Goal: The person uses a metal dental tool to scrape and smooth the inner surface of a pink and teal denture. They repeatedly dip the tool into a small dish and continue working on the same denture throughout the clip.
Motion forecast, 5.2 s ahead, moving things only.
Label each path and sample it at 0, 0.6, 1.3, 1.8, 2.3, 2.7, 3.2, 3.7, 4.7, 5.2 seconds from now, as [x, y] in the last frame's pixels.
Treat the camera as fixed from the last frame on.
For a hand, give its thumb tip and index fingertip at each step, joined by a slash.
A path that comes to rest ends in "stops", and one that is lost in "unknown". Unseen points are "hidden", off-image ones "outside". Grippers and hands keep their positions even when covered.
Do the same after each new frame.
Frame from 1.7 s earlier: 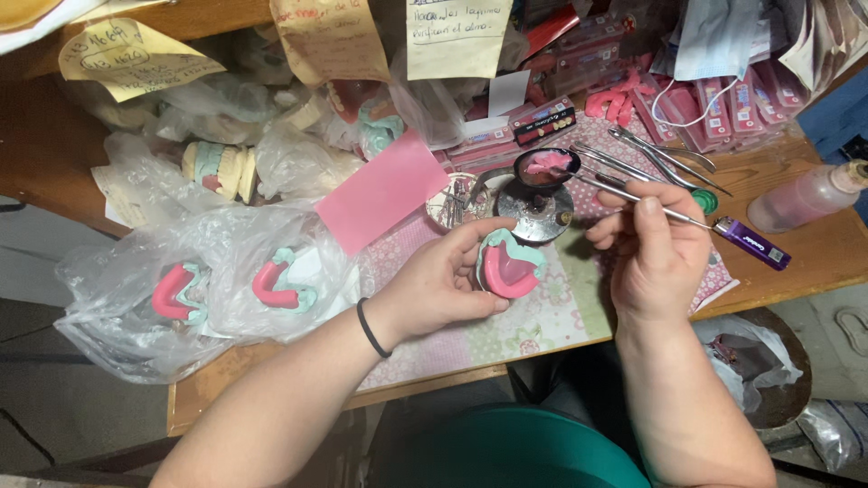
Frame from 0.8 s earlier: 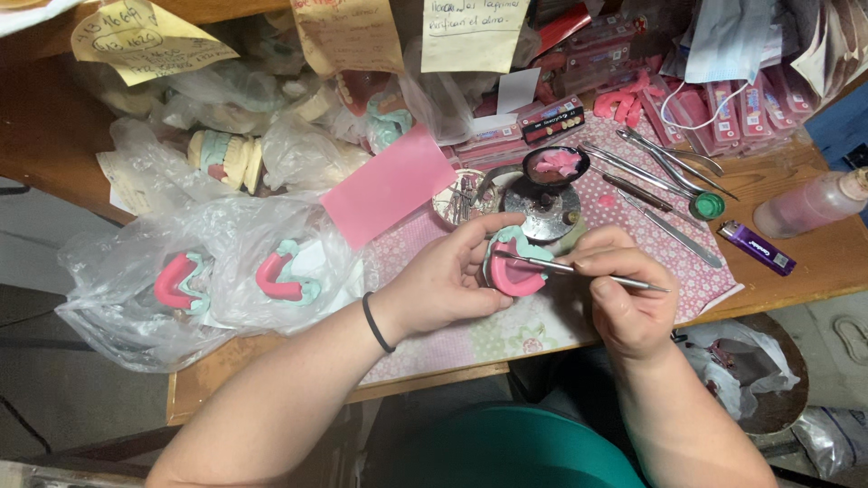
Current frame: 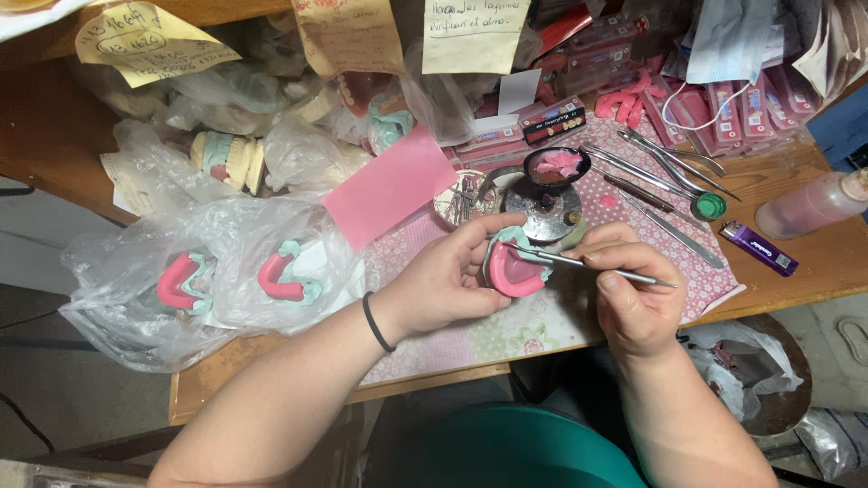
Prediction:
pink and teal denture model with full pink palate: [517, 263] [516, 264] [517, 261] [517, 262] [517, 262] [515, 263] [516, 263] [513, 258] [485, 215] [483, 216]
slim metal dental wax tool: [590, 266] [589, 265] [590, 272] [623, 254] [634, 211] [590, 264] [588, 267] [653, 210] [623, 226] [624, 228]
left hand: [507, 303]/[524, 219] [508, 303]/[525, 217] [507, 302]/[524, 216] [506, 303]/[523, 217] [507, 302]/[522, 217] [506, 302]/[523, 219] [506, 302]/[523, 219] [502, 299]/[520, 218] [488, 258]/[469, 167] [491, 259]/[465, 174]
right hand: [601, 279]/[587, 262] [600, 278]/[588, 260] [603, 286]/[589, 268] [621, 260]/[610, 241] [634, 208]/[623, 201] [601, 277]/[588, 259] [600, 280]/[585, 263] [656, 210]/[652, 199] [631, 232]/[628, 218] [647, 229]/[649, 223]

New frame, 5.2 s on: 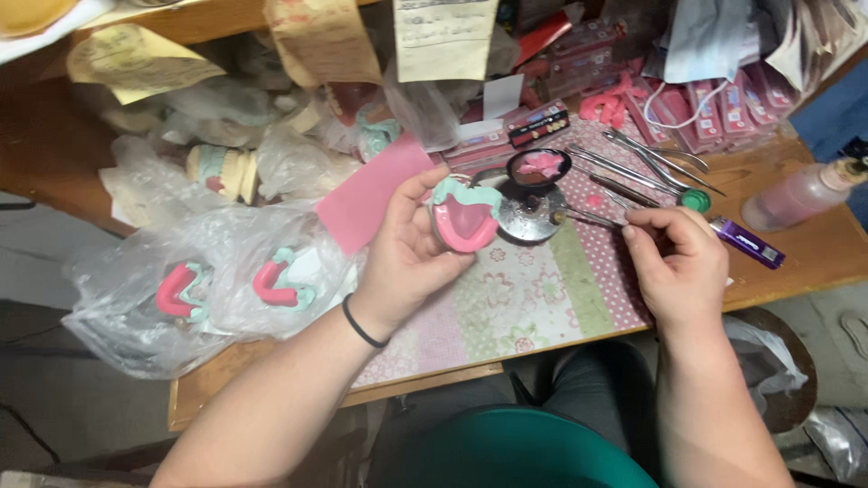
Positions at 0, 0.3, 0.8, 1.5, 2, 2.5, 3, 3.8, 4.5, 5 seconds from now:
pink and teal denture model with full pink palate: [465, 216] [471, 227] [476, 237] [480, 243] [481, 244] [480, 243] [480, 243] [412, 199] [301, 268] [379, 286]
left hand: [475, 257]/[446, 175] [477, 269]/[453, 193] [485, 280]/[459, 199] [488, 284]/[463, 207] [486, 285]/[464, 207] [485, 284]/[463, 206] [486, 283]/[461, 205] [435, 244]/[382, 157] [335, 306]/[267, 223] [381, 321]/[385, 244]
right hand: [631, 224]/[633, 219] [618, 229]/[625, 227] [623, 229]/[625, 225] [620, 229]/[622, 228] [622, 230]/[624, 225] [620, 230]/[622, 225] [620, 231]/[624, 227] [586, 268]/[585, 262] [385, 444]/[362, 333] [431, 356]/[420, 340]

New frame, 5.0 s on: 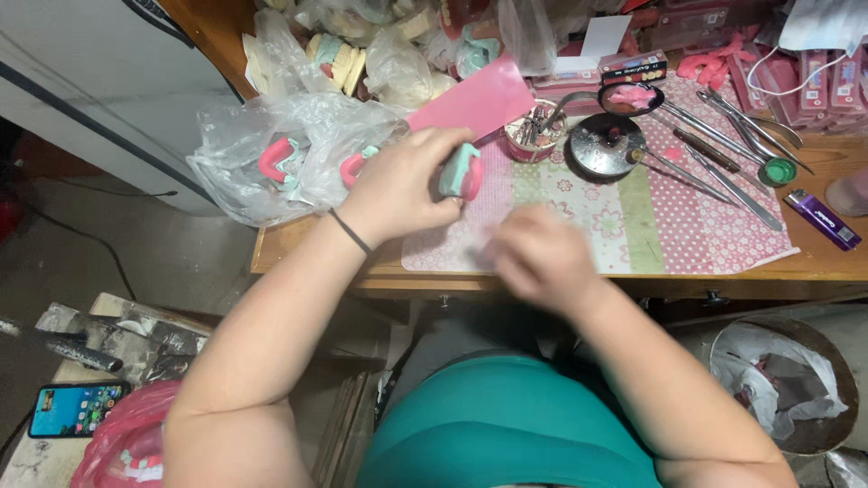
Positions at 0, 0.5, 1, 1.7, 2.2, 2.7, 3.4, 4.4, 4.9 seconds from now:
pink and teal denture model with full pink palate: [461, 172] [475, 200] [474, 200] [471, 203] [472, 201] [473, 201] [482, 192] [556, 181] [556, 177]
left hand: [455, 205]/[476, 134] [470, 229]/[481, 188] [466, 231]/[488, 175] [464, 223]/[484, 214] [470, 221]/[489, 214] [469, 224]/[488, 215] [502, 206]/[499, 166] [545, 143]/[572, 156] [540, 128]/[570, 143]
right hand: [491, 250]/[484, 231] [537, 195]/[530, 185] [528, 211]/[499, 186] [532, 219]/[486, 201] [531, 219]/[487, 203] [533, 222]/[487, 202] [555, 191]/[539, 169] [557, 179]/[577, 149] [560, 191]/[583, 153]

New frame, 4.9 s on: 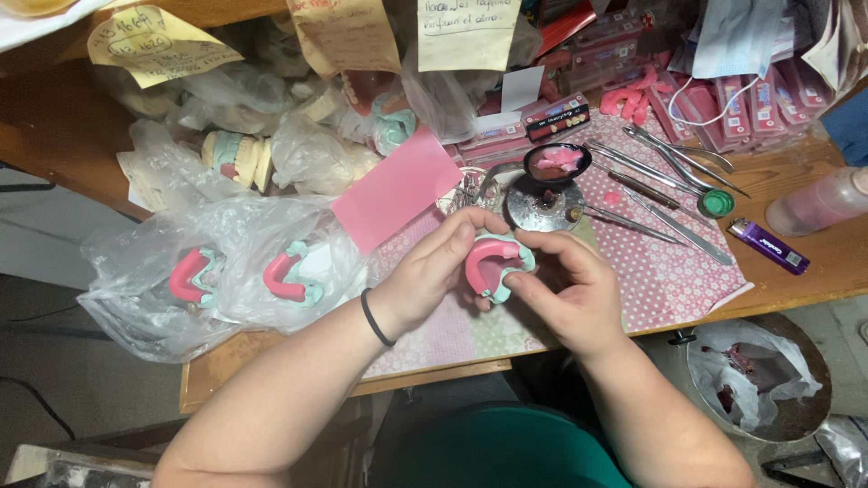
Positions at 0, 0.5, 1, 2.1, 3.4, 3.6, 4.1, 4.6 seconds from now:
pink and teal denture model with full pink palate: [496, 267] [509, 276] [487, 240] [493, 255] [487, 241] [490, 235] [491, 241] [491, 243]
left hand: [469, 224]/[504, 227] [494, 305]/[531, 224] [493, 285]/[494, 194] [493, 296]/[504, 227] [493, 285]/[500, 207] [489, 276]/[498, 199] stops
right hand: [504, 278]/[521, 235] [531, 260]/[562, 242] [552, 251]/[552, 240] [596, 212]/[604, 192] [631, 222]/[609, 206] [622, 228]/[603, 208] [627, 225]/[599, 211] [608, 231]/[600, 215]

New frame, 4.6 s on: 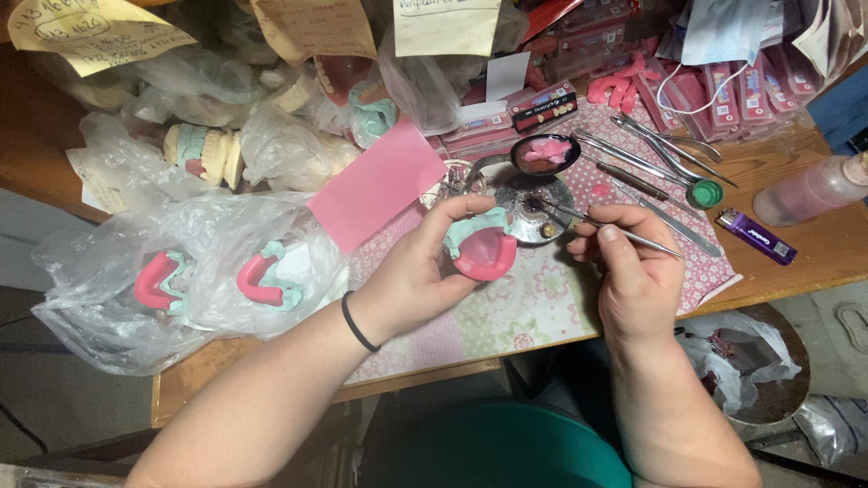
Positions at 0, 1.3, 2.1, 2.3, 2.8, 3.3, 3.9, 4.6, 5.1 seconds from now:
slim metal dental wax tool: [612, 228] [607, 228] [605, 229] [605, 230] [607, 230] [606, 229] [607, 231] [560, 288] [559, 287]
left hand: [478, 278]/[487, 201] [464, 291]/[482, 216] [460, 276]/[477, 204] stops
right hand: [601, 230]/[593, 214] [610, 223]/[589, 210] [610, 224]/[587, 213] [611, 225]/[587, 213] [610, 227]/[588, 214] [610, 225]/[588, 213] [612, 226]/[589, 214] [563, 300]/[541, 282] [564, 296]/[539, 280]

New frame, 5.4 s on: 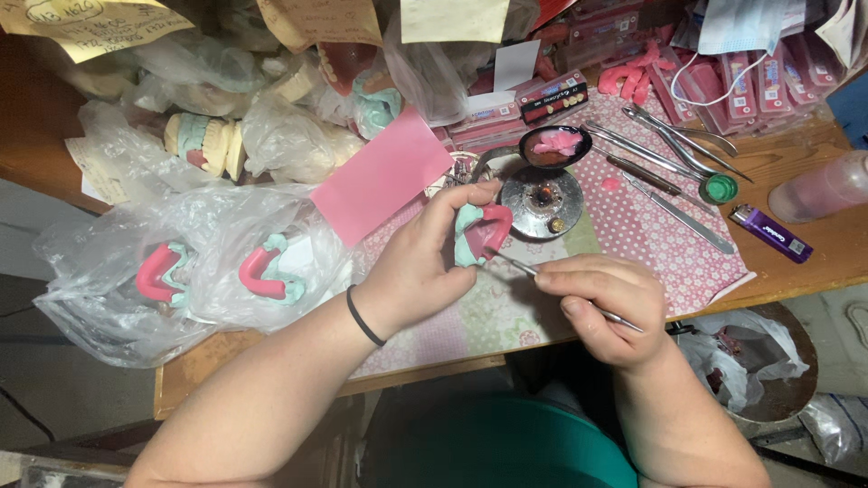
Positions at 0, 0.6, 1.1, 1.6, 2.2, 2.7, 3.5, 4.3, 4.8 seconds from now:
pink and teal denture model with full pink palate: [481, 235] [481, 234] [480, 233] [481, 234] [480, 233] [478, 234] [467, 214] [500, 253] [506, 257]
slim metal dental wax tool: [563, 287] [567, 282] [567, 277] [569, 276] [563, 272] [562, 278] [628, 225] [581, 237] [591, 251]
left hand: [468, 270]/[489, 194] [469, 269]/[487, 191] [465, 270]/[485, 193] [466, 271]/[486, 192] [464, 270]/[484, 192] [462, 268]/[482, 193] [470, 261]/[464, 168] [481, 280]/[516, 217] [479, 277]/[513, 213]
right hand: [568, 299]/[541, 284] [569, 294]/[542, 277] [570, 286]/[544, 269] [570, 287]/[546, 270] [565, 285]/[543, 268] [559, 289]/[537, 269] [632, 240]/[627, 214] [515, 288]/[565, 262] [511, 294]/[576, 259]

